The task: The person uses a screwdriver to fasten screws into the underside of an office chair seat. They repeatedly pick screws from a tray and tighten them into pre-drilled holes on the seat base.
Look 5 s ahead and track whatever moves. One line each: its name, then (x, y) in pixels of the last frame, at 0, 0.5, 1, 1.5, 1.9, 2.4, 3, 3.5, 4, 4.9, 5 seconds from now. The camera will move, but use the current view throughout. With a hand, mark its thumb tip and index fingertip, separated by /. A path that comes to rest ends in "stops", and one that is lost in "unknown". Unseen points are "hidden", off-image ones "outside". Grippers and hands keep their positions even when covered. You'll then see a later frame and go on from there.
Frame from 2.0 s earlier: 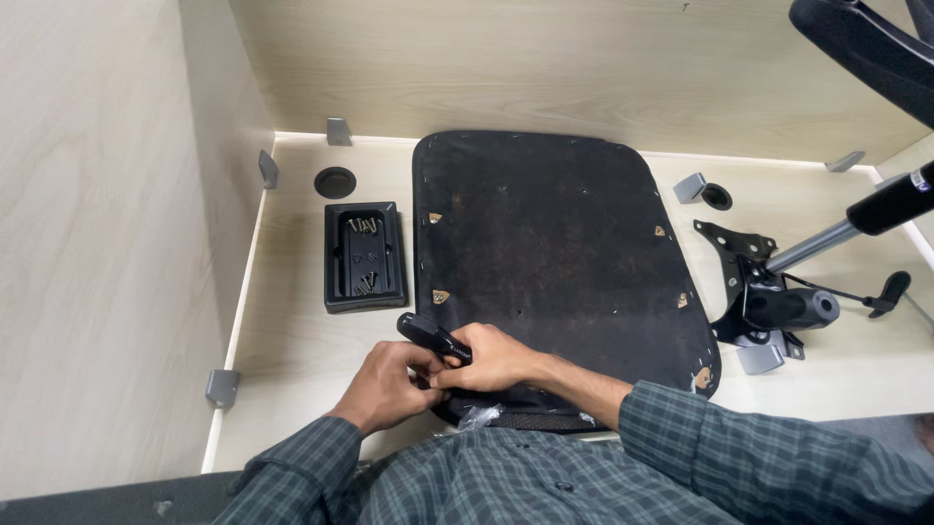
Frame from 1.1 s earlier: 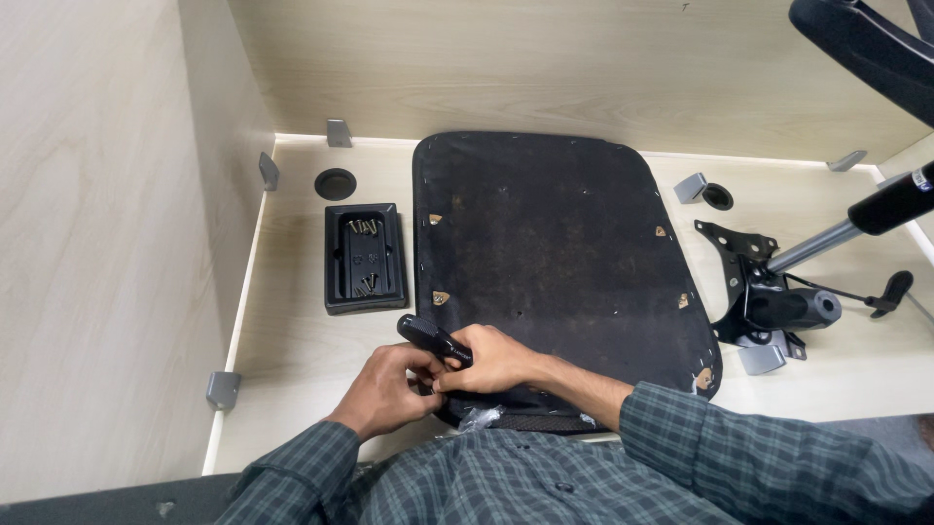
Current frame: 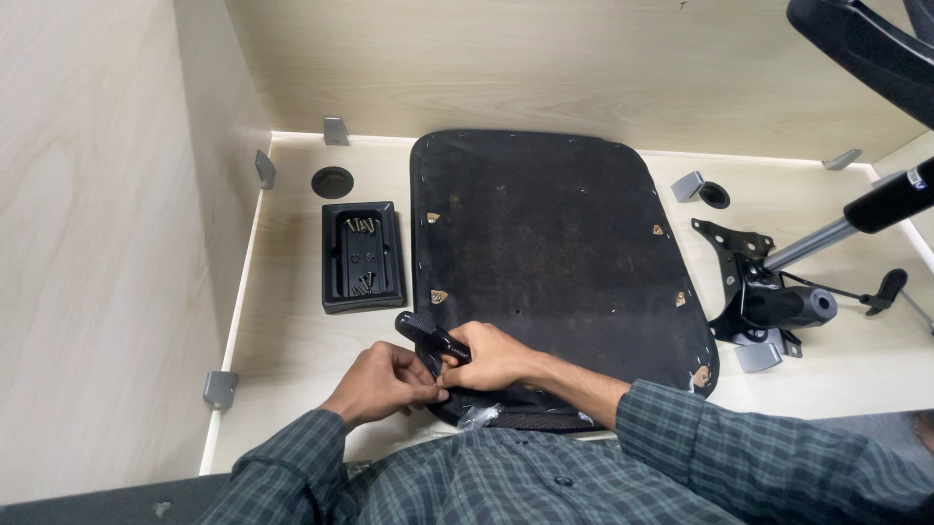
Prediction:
black-handled screwdriver: (448, 346) (449, 346) (447, 348) (446, 347) (447, 345) (446, 347) (445, 346) (464, 292) (455, 314) (421, 343) (422, 346)
left hand: (440, 397)/(426, 392) (430, 386)/(435, 390) (435, 382)/(429, 389) (439, 399)/(428, 393) (434, 399)/(427, 389) (430, 401)/(433, 391) (437, 399)/(433, 393) (444, 389)/(442, 380) (437, 396)/(434, 391) (435, 390)/(437, 375) (432, 393)/(431, 380)
right hand: (446, 380)/(465, 368) (448, 384)/(460, 370) (441, 398)/(456, 377) (449, 382)/(461, 371) (443, 386)/(462, 371) (442, 386)/(460, 374) (439, 387)/(453, 376) (449, 309)/(449, 318) (431, 333)/(437, 344) (419, 372)/(412, 351) (416, 377)/(424, 352)

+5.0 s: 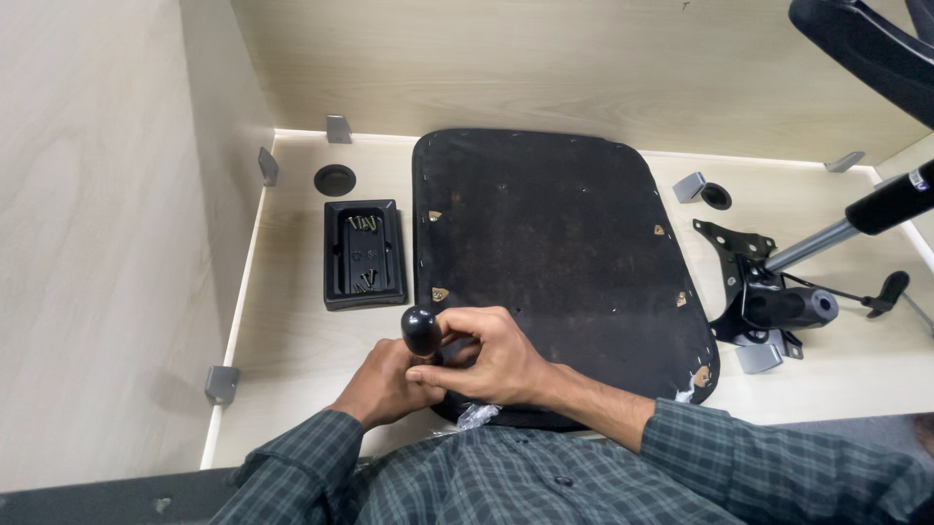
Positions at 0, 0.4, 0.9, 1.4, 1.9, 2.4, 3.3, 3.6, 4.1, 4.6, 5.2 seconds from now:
black-handled screwdriver: (425, 344) (425, 333) (427, 337) (412, 356) (414, 357) (421, 357) (416, 357) (448, 303) (448, 341) stops
left hand: (434, 392)/(433, 379) (435, 392)/(427, 387) (438, 391)/(436, 370) (445, 391)/(444, 361) (444, 392)/(438, 369) (442, 392)/(436, 374) (436, 399)/(432, 375) (445, 397)/(437, 388) (439, 390)/(433, 376) (441, 394)/(438, 379) (439, 397)/(438, 387)
right hand: (419, 376)/(427, 351) (424, 369)/(424, 352) (432, 365)/(421, 351) (421, 389)/(412, 366) (420, 388)/(411, 364) (419, 388)/(410, 363) (406, 384)/(425, 358) (425, 320)/(431, 326) (444, 378)/(465, 363) (443, 380)/(464, 364) (444, 379)/(456, 369)

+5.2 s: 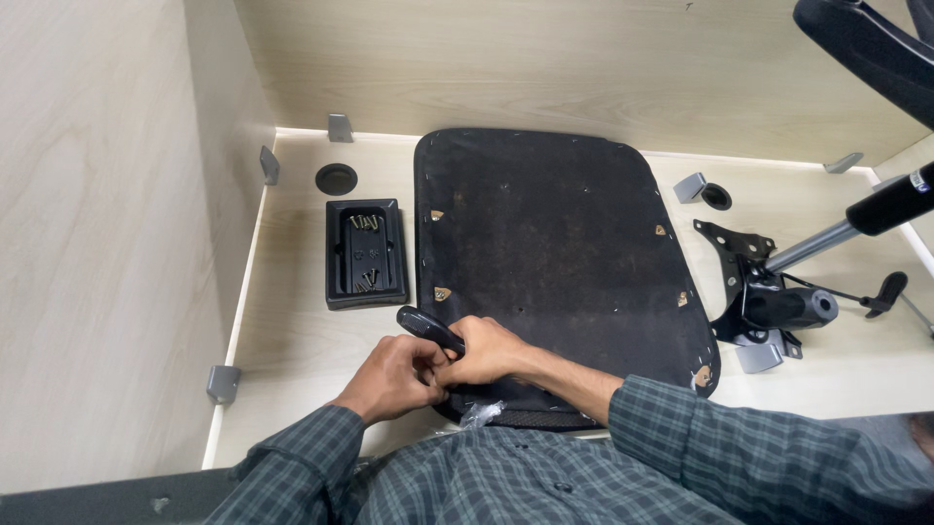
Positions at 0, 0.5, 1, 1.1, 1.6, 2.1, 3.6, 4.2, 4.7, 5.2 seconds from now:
black-handled screwdriver: (450, 341) (450, 340) (450, 341) (451, 340) (459, 337) (457, 323) (421, 340) (433, 335) (422, 334) (417, 344)
right hand: (446, 379)/(457, 369) (446, 380)/(456, 368) (440, 386)/(460, 369) (445, 382)/(457, 366) (447, 373)/(470, 357) (444, 338)/(452, 351) (418, 364)/(414, 356) (426, 364)/(422, 349) (420, 363)/(417, 343) (419, 375)/(416, 351)

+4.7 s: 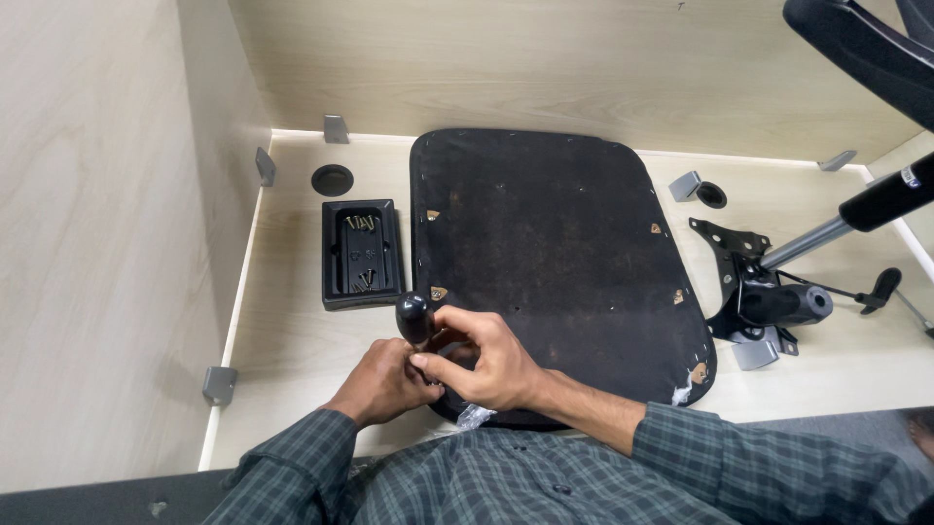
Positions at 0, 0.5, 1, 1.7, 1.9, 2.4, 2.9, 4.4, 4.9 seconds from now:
black-handled screwdriver: (420, 334) (415, 344) (423, 342) (454, 340) (453, 343) (455, 348) (461, 346) (457, 312) (445, 323)
right hand: (418, 363)/(415, 343) (417, 374)/(414, 350) (416, 369)/(418, 352) (449, 362)/(458, 361) (449, 373)/(464, 366) (447, 378)/(456, 373) (454, 372)/(473, 367) (429, 323)/(446, 342) (419, 340)/(433, 352)

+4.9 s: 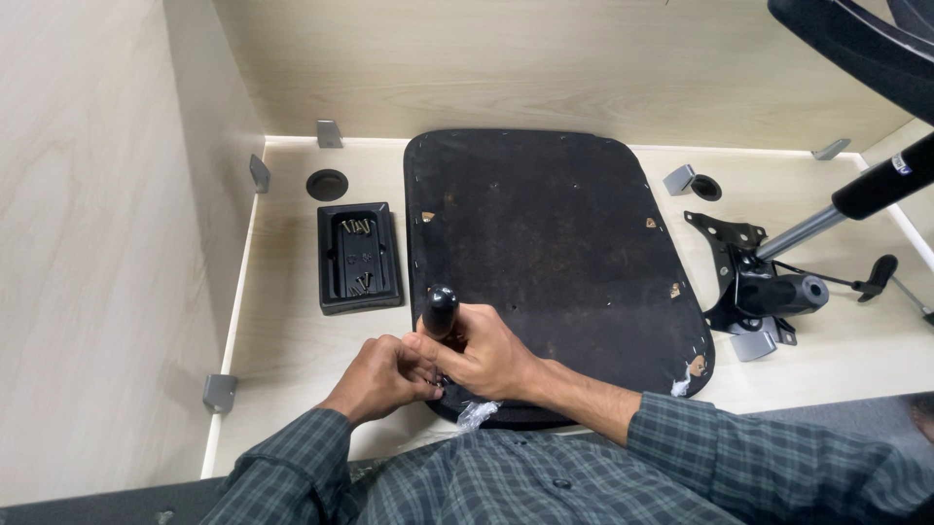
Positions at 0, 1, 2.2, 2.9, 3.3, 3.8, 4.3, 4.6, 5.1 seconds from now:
black-handled screwdriver: (439, 324) (417, 341) (416, 341) (414, 354) (424, 349) (411, 338) (427, 348) (423, 359) (419, 344)
left hand: (436, 395)/(431, 383) (440, 390)/(434, 363) (434, 385)/(433, 362) (431, 380)/(429, 361) (430, 392)/(431, 367) (435, 386)/(442, 347) (429, 391)/(430, 366) (432, 379)/(421, 372) (444, 382)/(436, 355)
right hand: (414, 342)/(429, 354) (405, 373)/(414, 353) (417, 371)/(412, 352) (410, 377)/(423, 351) (413, 375)/(408, 355) (416, 371)/(408, 352) (415, 377)/(407, 350) (405, 384)/(424, 364) (408, 370)/(421, 349)

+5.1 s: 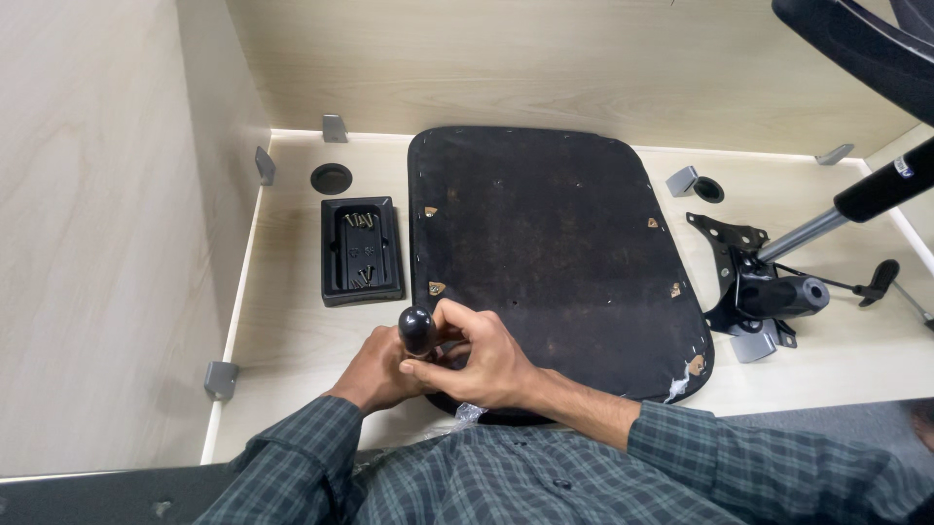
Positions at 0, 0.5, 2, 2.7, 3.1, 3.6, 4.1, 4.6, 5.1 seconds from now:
black-handled screwdriver: (420, 343) (413, 346) (456, 337) (472, 293) (473, 300) (458, 330) (447, 331) (431, 349) (434, 355)
left hand: (445, 381)/(437, 355) (433, 389)/(432, 361) (434, 392)/(426, 376) (438, 393)/(434, 374) (429, 380)/(440, 365) (439, 382)/(441, 363) (436, 389)/(433, 379) stops
right hand: (409, 368)/(423, 347) (410, 372)/(414, 353) (453, 377)/(471, 363) (450, 300)/(455, 319) (448, 309)/(452, 325) (431, 349)/(444, 351) (437, 357)/(422, 341) (420, 386)/(423, 366) (416, 392)/(423, 371)

